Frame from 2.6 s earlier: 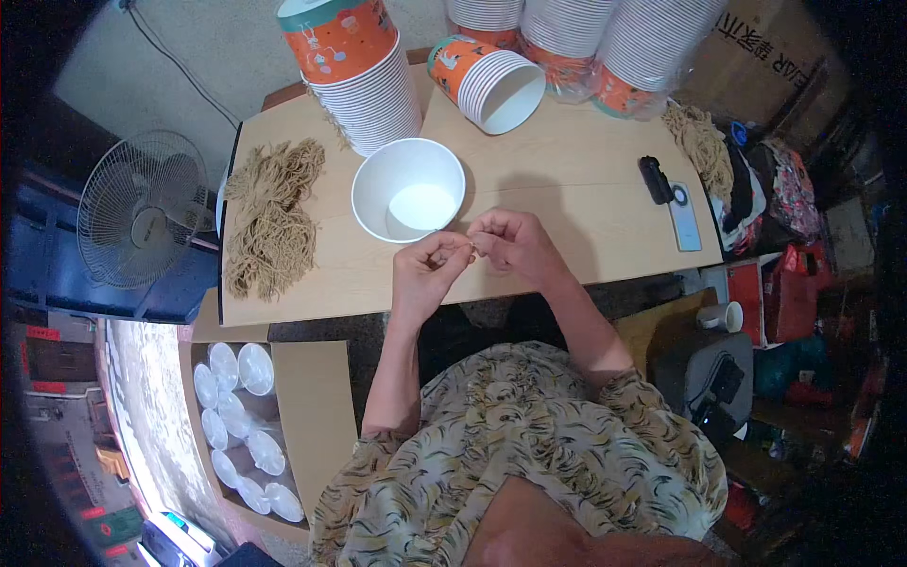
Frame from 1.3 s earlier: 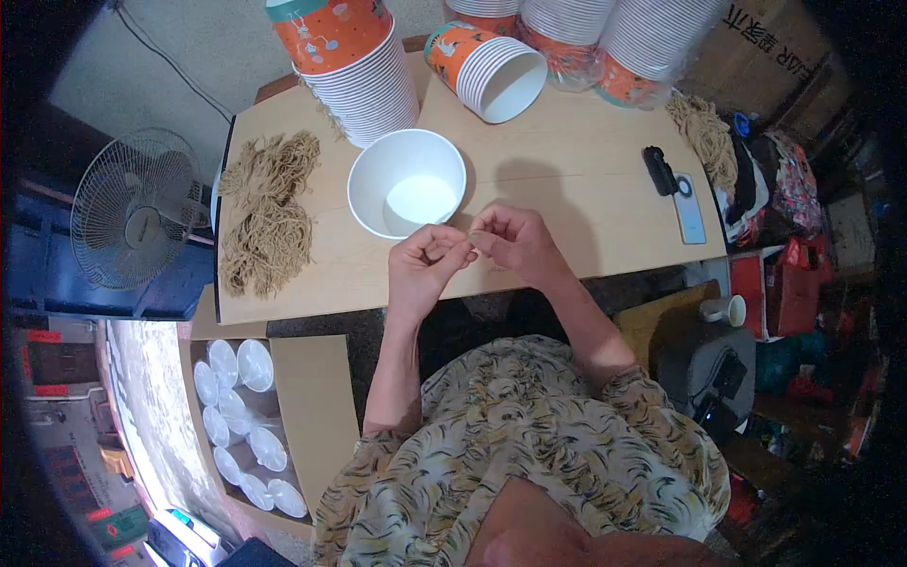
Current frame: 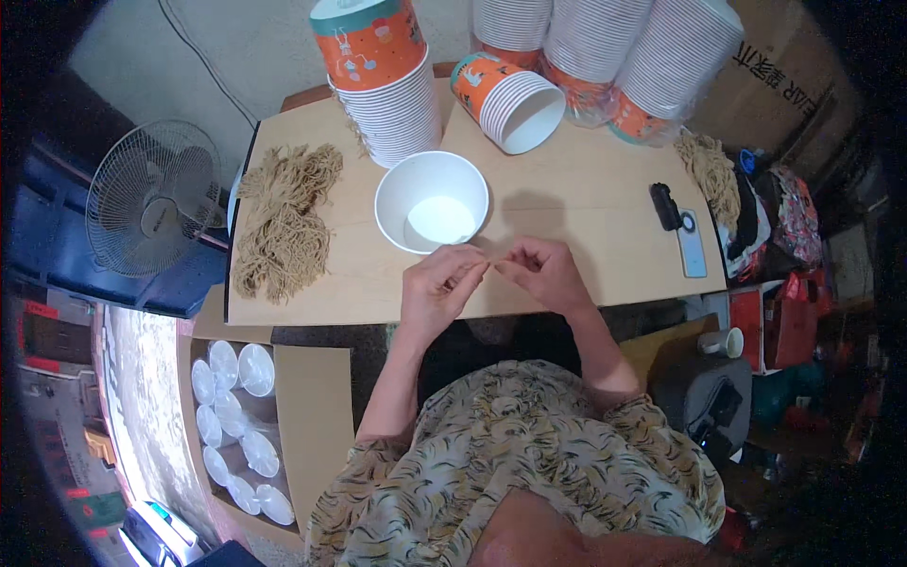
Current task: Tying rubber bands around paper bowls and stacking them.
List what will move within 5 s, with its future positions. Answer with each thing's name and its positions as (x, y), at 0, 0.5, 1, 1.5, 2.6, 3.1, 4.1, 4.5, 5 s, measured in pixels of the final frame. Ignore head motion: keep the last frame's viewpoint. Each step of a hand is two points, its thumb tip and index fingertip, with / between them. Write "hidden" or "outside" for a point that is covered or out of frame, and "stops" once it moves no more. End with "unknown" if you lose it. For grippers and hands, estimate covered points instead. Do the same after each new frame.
orange paper bucket with white interior: (431, 203) (431, 203) (431, 203) (431, 203) (431, 203) (431, 203) (422, 211) (437, 243) (448, 254)
piece of tan twine: (490, 261) (523, 255) (485, 246) (498, 299) (495, 314) (501, 276) (453, 204) (446, 224) (461, 245)
left hand: (481, 267)/(481, 259) (466, 256)/(467, 246) (449, 268)/(445, 247) (496, 318)/(501, 319) (478, 320)/(480, 318) (406, 277)/(403, 256) (428, 275)/(420, 261) (430, 310)/(432, 296) (432, 322)/(439, 307)
right hand: (502, 260)/(504, 261) (569, 274)/(568, 273) (586, 243)/(574, 218) (583, 239)/(574, 222) (507, 314)/(504, 312) (534, 284)/(534, 282) (479, 197)/(477, 195) (478, 250)/(476, 243) (467, 294)/(474, 292)

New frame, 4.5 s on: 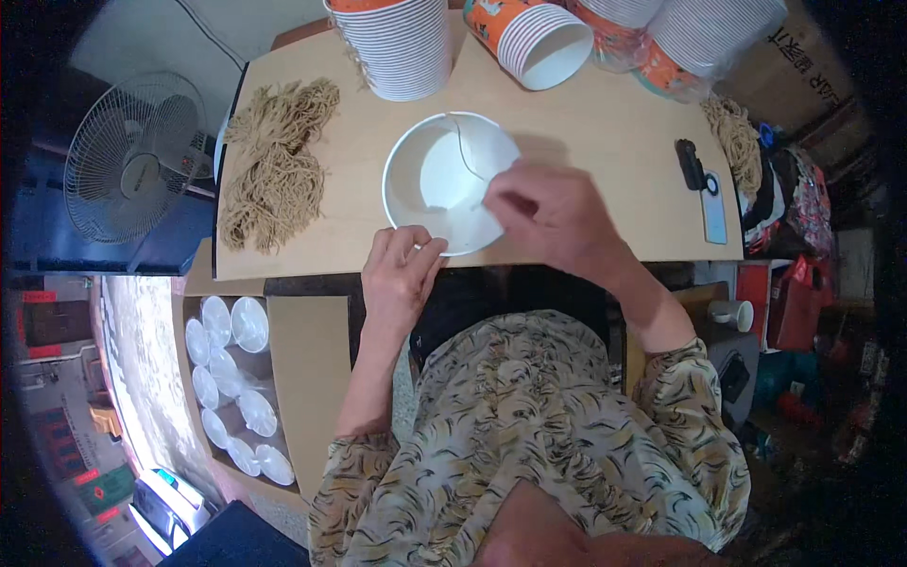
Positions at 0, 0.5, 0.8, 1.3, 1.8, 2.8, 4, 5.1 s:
orange paper bucket with white interior: (449, 181) (462, 195) (461, 195) (459, 186) (425, 178) (451, 171) (475, 160) (468, 158)
piece of tan twine: (465, 159) (476, 184) (471, 186) (470, 178) (426, 179) (483, 175) (496, 159) (501, 150)
left hand: (439, 258)/(442, 243) (441, 271)/(450, 255) (442, 274)/(451, 255) (443, 266)/(458, 243) (430, 248)/(454, 224) (436, 235)/(433, 228) (464, 203)/(468, 213) (469, 209)/(479, 213)
right hand: (503, 190)/(501, 182) (483, 241)/(490, 238) (484, 243)/(491, 244) (477, 241)/(488, 242) (498, 216)/(497, 205) (483, 222)/(487, 211) (489, 201)/(490, 204) (501, 197)/(501, 194)

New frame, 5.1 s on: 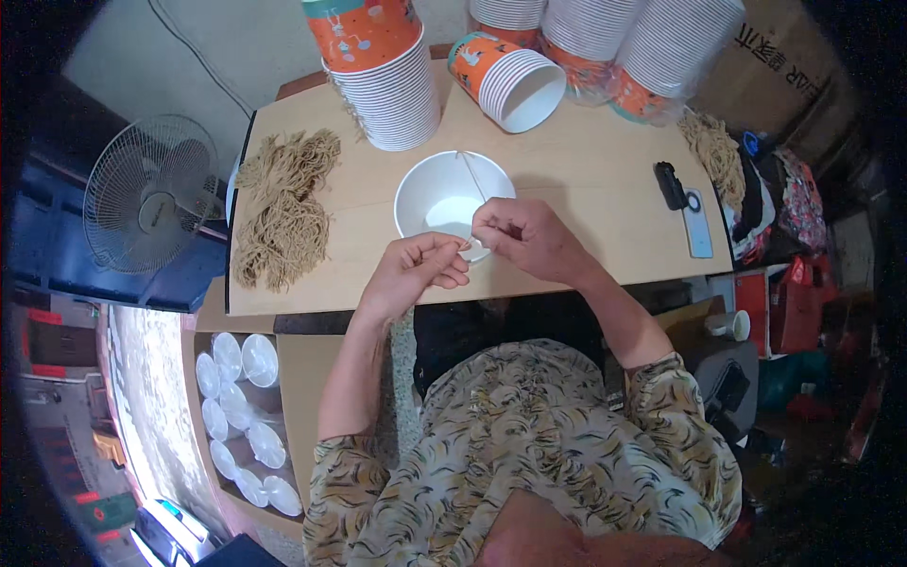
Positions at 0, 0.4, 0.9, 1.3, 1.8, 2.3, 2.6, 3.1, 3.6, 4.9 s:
orange paper bucket with white interior: (452, 201) (450, 201) (450, 202) (450, 201) (447, 203) (452, 199) (452, 198) (455, 199) (467, 193) (472, 189)
left hand: (456, 246)/(465, 250) (458, 249)/(465, 248) (461, 252)/(456, 239) (461, 253)/(459, 245) (450, 248)/(446, 240) (451, 245)/(454, 239) stops
right hand: (482, 234)/(483, 232) (473, 227)/(475, 230) (467, 231)/(472, 237) (466, 236)/(473, 245) (472, 225)/(470, 224) (469, 248)/(470, 235) stops

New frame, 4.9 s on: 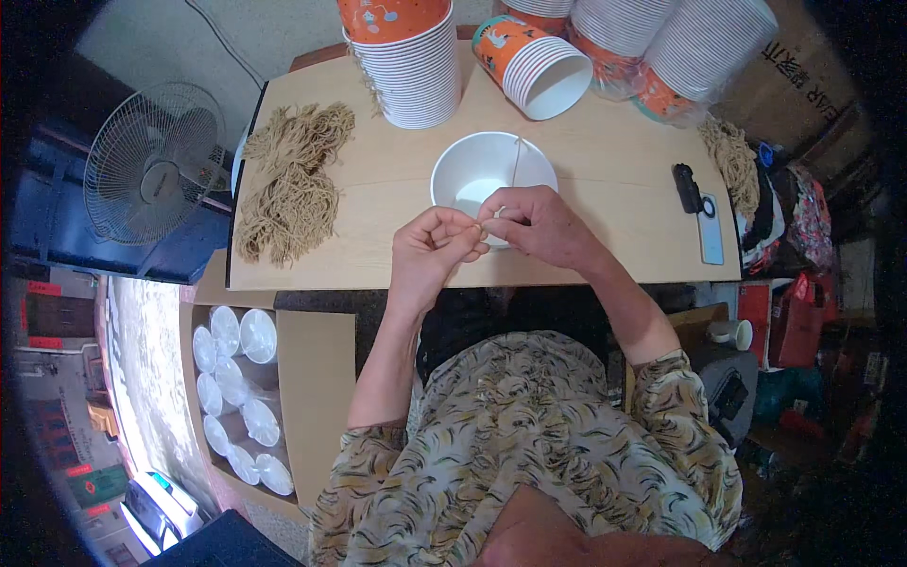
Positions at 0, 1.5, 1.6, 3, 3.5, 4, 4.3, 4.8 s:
orange paper bucket with white interior: (493, 173) (504, 171) (504, 171) (496, 191) (485, 192) (514, 86) outside outside
left hand: (475, 230)/(473, 225) (475, 229)/(472, 225) (475, 229)/(472, 224) (487, 247)/(487, 245) (464, 224)/(470, 221) (400, 156)/(417, 128) (258, 7)/outside (307, 6)/outside
right hand: (491, 230)/(486, 226) (487, 214)/(491, 225) (486, 214)/(491, 224) (542, 169)/(546, 175) (471, 213)/(447, 154) (575, 181)/(621, 30) unknown

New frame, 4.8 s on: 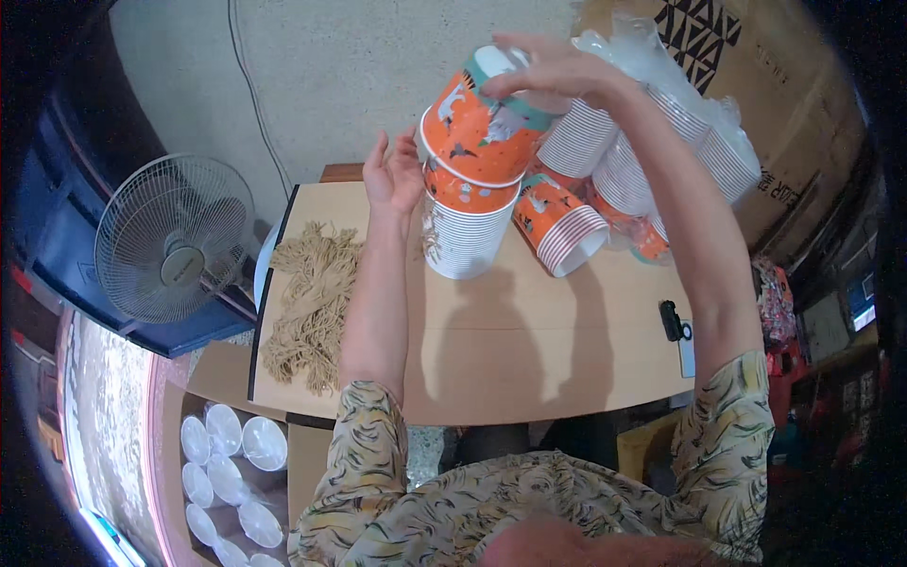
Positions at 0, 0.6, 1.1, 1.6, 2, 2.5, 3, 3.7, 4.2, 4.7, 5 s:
orange paper bucket with white interior: (486, 120) (470, 163) stops
orange paper bucket with white interior: (580, 249) (580, 249) (576, 250) (596, 262) (575, 325) (552, 389) (539, 361) (539, 347) stops
piece of tan twine: hidden hidden hidden hidden hidden hidden hidden (375, 339) (422, 359) (542, 435) (546, 435)
left hand: (381, 135)/(408, 127) (474, 251)/(472, 247) (574, 231)/(572, 221) (557, 244)/(552, 233) (535, 330)/(528, 315) (507, 374)/(504, 352) (509, 373)/(490, 350) (384, 335)/(377, 335) (457, 394)/(456, 393) (540, 442)/(537, 439) (531, 441)/(525, 442)
right hand: (493, 91)/(502, 38) (530, 107)/(533, 93) (579, 222)/(568, 231) (579, 286)/(584, 288) (560, 378)/(563, 367) (552, 418)/(600, 368) (545, 405)/(565, 338) (548, 388)/(550, 378) (544, 405)/(542, 397) (544, 435)/(541, 438) (563, 433)/(560, 434)

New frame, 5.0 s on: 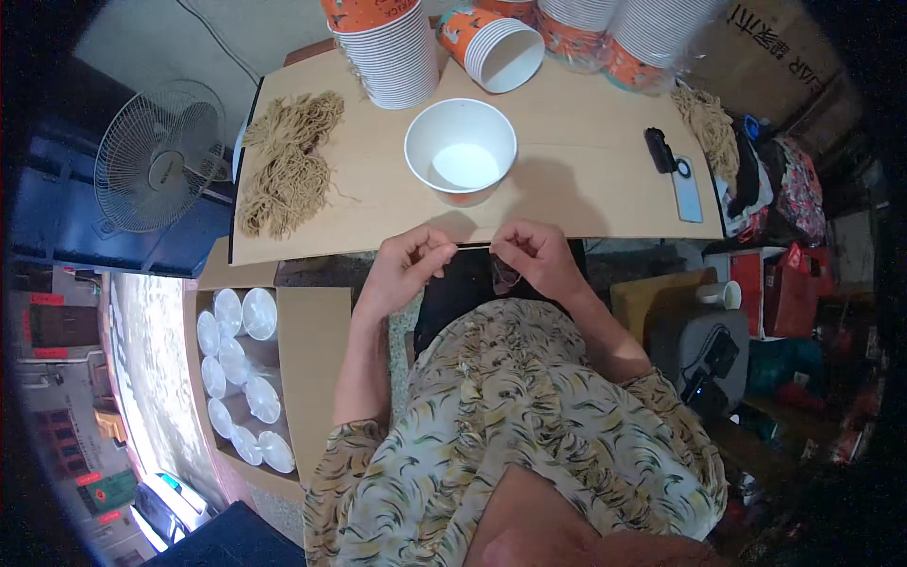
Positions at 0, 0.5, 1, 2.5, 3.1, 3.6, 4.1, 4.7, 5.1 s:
orange paper bucket with white interior: (461, 149) (461, 149) (461, 149) (468, 180) (456, 173) stops
piece of tan twine: (475, 247) (472, 242) (486, 228) stops
left hand: (452, 249)/(450, 252) (462, 238)/(460, 245) (474, 229)/(476, 238) (454, 244)/(464, 227) stops
right hand: (497, 246)/(497, 249) (483, 246)/(480, 240) (497, 221)/(494, 226) (482, 217)/(485, 224) (484, 211)/(487, 218) (484, 215)/(487, 222) stops

